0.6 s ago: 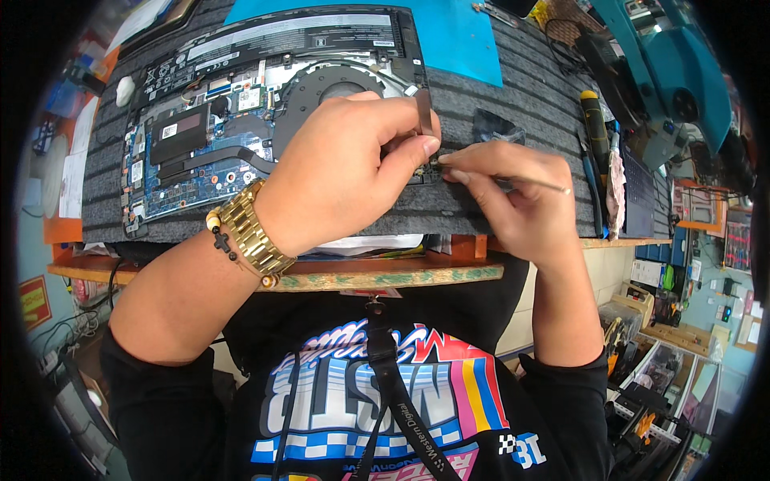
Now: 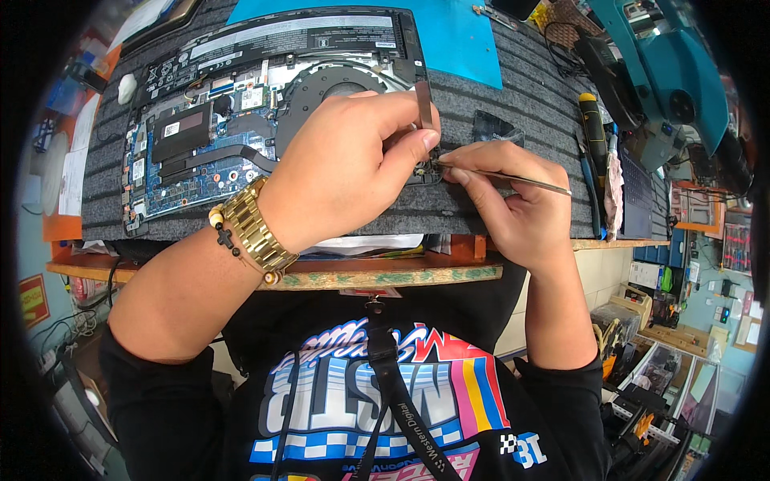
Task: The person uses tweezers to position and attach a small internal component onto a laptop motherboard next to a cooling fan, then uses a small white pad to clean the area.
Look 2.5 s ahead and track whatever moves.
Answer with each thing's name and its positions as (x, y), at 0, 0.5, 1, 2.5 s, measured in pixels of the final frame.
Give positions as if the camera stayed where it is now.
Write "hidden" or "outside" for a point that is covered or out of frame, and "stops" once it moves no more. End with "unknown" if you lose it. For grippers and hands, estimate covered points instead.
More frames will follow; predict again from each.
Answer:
metal tweezers: (505, 177) (494, 197) (508, 189) (510, 175)

